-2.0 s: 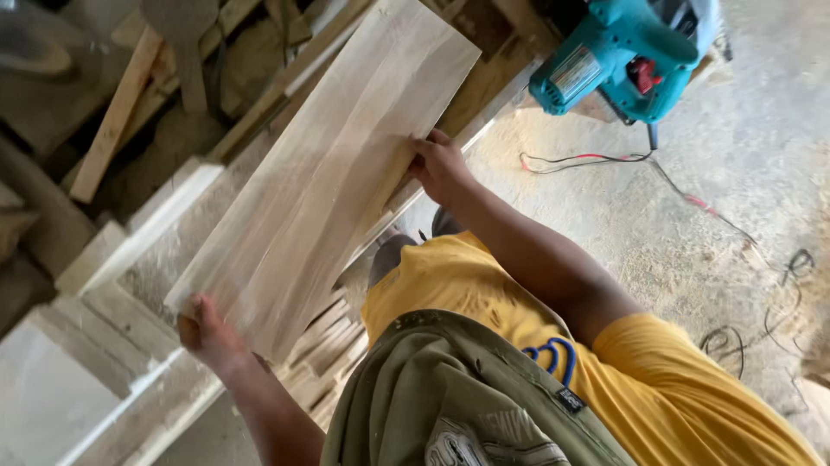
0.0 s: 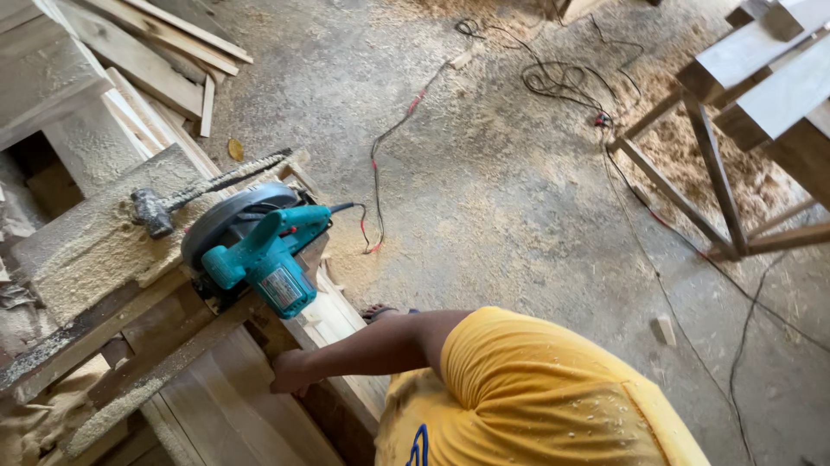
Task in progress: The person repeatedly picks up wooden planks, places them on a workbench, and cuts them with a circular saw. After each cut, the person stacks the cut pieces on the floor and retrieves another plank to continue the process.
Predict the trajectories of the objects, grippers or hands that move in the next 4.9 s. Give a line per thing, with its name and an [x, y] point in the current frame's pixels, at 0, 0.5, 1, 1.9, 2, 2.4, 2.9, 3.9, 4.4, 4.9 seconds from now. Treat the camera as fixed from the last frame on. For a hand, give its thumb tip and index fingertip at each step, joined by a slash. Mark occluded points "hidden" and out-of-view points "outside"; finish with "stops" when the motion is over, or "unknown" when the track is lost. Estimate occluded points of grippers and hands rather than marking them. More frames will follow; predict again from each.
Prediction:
pale wooden plank with pinkish stripes: [246, 421] [245, 426] [272, 455] [252, 424] [260, 419] [272, 437] [268, 445] [282, 439] stops
teal circular saw: [257, 246] [257, 246] [257, 246] [257, 246] [257, 246] [246, 261] [261, 260] [202, 298] [170, 319] [145, 340]
right hand: [263, 401]/[288, 398] [280, 412]/[298, 411] [293, 398]/[298, 392] [299, 197]/[294, 196] unknown

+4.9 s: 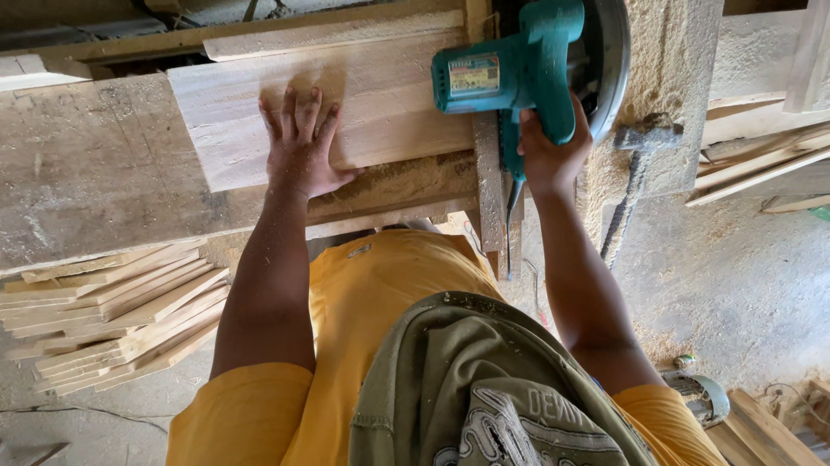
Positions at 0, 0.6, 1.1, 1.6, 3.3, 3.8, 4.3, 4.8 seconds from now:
pale wooden plank with pinkish stripes: [344, 110] [344, 99] [356, 98] [371, 128] [432, 383] [419, 407] [510, 387] [634, 339]
teal circular saw: [538, 71] [529, 57] [543, 206] [563, 246] stops
left hand: [357, 178]/[336, 104] [353, 164]/[331, 90] [330, 101]/[308, 69] [289, 131]/[234, 98] [521, 279]/[521, 242] [499, 350]/[489, 325] [568, 309]/[554, 284] [660, 248]/[648, 244]
right hand: [525, 109]/[545, 85] [513, 61]/[525, 57] [526, 260]/[541, 253] [505, 242]/[532, 230] outside outside outside [620, 420]/[603, 418]

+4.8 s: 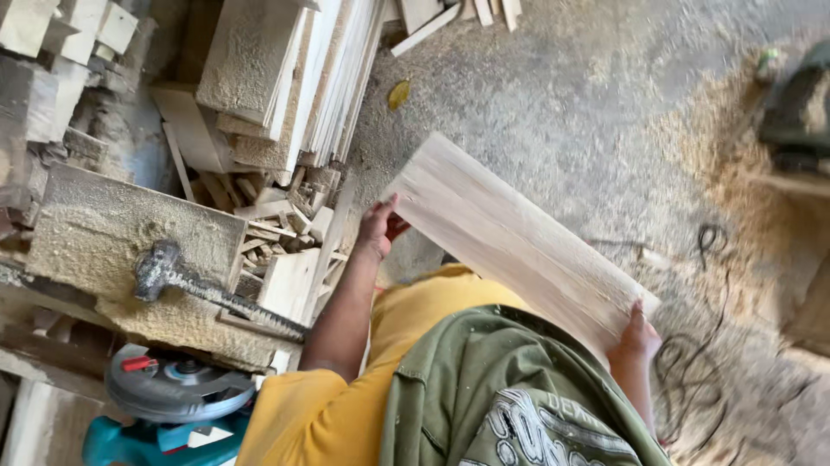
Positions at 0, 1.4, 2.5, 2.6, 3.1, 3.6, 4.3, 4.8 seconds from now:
pale wooden plank with pinkish stripes: [516, 246] outside hidden hidden hidden hidden hidden hidden
left hand: [396, 194]/[399, 195] [339, 28]/[290, 47] [427, 312]/[422, 321] [433, 353]/[434, 361] [474, 438]/[473, 438] outside outside outside
right hand: [641, 300]/[629, 315] [491, 114]/[499, 128] [443, 133]/[427, 134] [463, 173]/[472, 196] outside outside outside outside

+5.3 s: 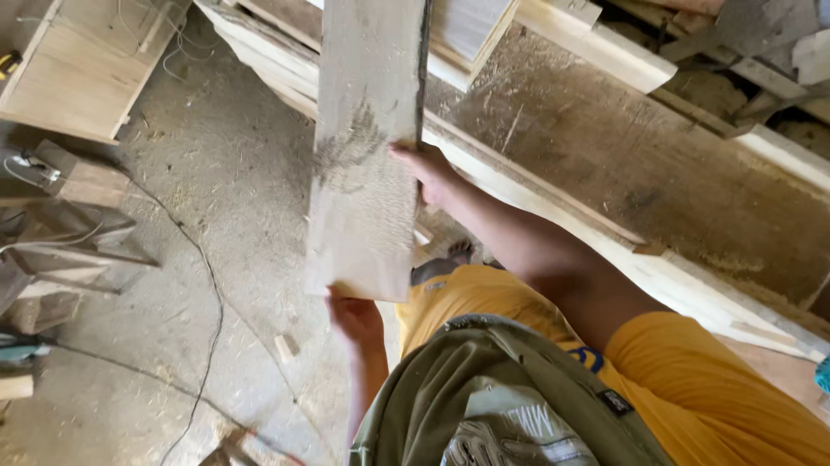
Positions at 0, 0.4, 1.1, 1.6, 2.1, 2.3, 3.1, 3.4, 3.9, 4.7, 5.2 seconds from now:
wooden plank with dark stain: [370, 136] [463, 172] [695, 213] [748, 232] [732, 236] [735, 237] [735, 227] stops
teal circular saw: [824, 375] [824, 375] [824, 375] [824, 375] [824, 375] [824, 375] outside outside outside outside outside
left hand: [326, 292]/[336, 280] [322, 280]/[330, 272] [606, 132]/[601, 129] [649, 184]/[652, 149] [635, 176]/[633, 152] [636, 175]/[635, 150] [714, 278]/[746, 236] [715, 279]/[753, 228] [709, 283]/[752, 232] [704, 282]/[753, 234] [712, 285]/[757, 234]
right hand: [389, 146]/[390, 153] [487, 205]/[480, 203] [757, 276]/[744, 272] [773, 290]/[784, 292] [735, 295]/[749, 294] [734, 294]/[741, 294] outside outside outside outside outside

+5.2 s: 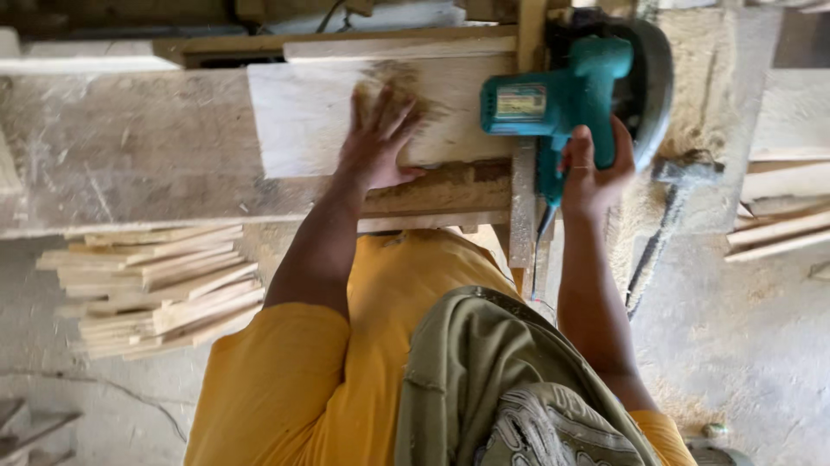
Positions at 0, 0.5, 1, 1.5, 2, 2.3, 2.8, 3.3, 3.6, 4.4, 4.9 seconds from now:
wooden plank with dark stain: [396, 114] [391, 114] [394, 110] [416, 124] [405, 138] [404, 141] [301, 146] [318, 210] [410, 276] outside [764, 398]
teal circular saw: [584, 97] [563, 73] [568, 203] [565, 252] stops
left hand: [421, 183]/[424, 110] [419, 173]/[417, 107] [421, 153]/[415, 99] [330, 103]/[295, 79] [236, 151]/[217, 126] [334, 144]/[308, 105] [166, 172]/[129, 171] [119, 139]/[130, 140] [249, 112]/[252, 103] [631, 411]/[630, 394] [725, 309]/[715, 295]
right hand: [580, 123]/[594, 113] [575, 48]/[575, 47] [544, 252]/[559, 246] [606, 306]/[632, 299] [426, 127]/[471, 98] [423, 130]/[466, 93] [430, 118]/[466, 111] [429, 300]/[447, 275] [504, 415]/[529, 375] outside outside/[765, 460]

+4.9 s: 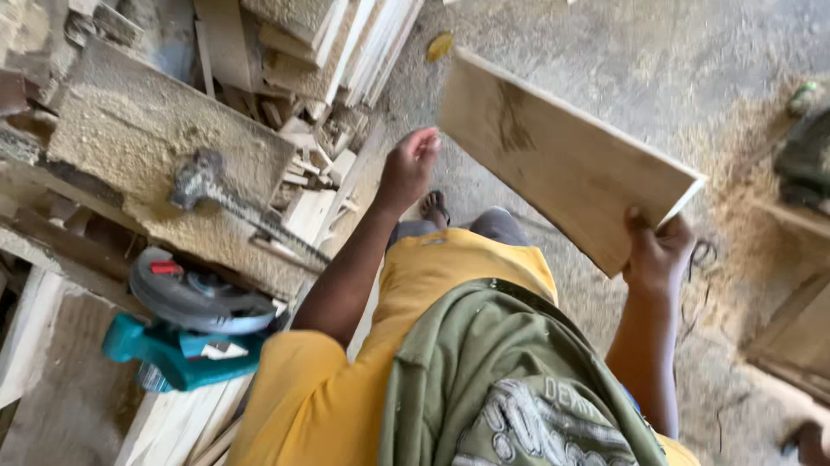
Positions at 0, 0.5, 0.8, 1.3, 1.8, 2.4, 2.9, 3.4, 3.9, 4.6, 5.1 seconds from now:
wooden plank with dark stain: [560, 155] outside outside outside hidden hidden hidden hidden hidden hidden hidden
plain whitish wooden plank: outside outside outside outside outside outside outside outside outside outside [72, 431]
left hand: [435, 146]/[432, 137] [345, 149]/[340, 153] [361, 184]/[356, 191] [415, 237]/[408, 241] [409, 358]/[409, 357] [385, 444]/[383, 433] outside outside outside outside outside
right hand: [630, 204]/[634, 197] outside outside outside [390, 205]/[388, 194] [356, 407]/[353, 399] [182, 441]/[195, 424] [172, 409]/[189, 395] outside outside [156, 312]/[168, 306]

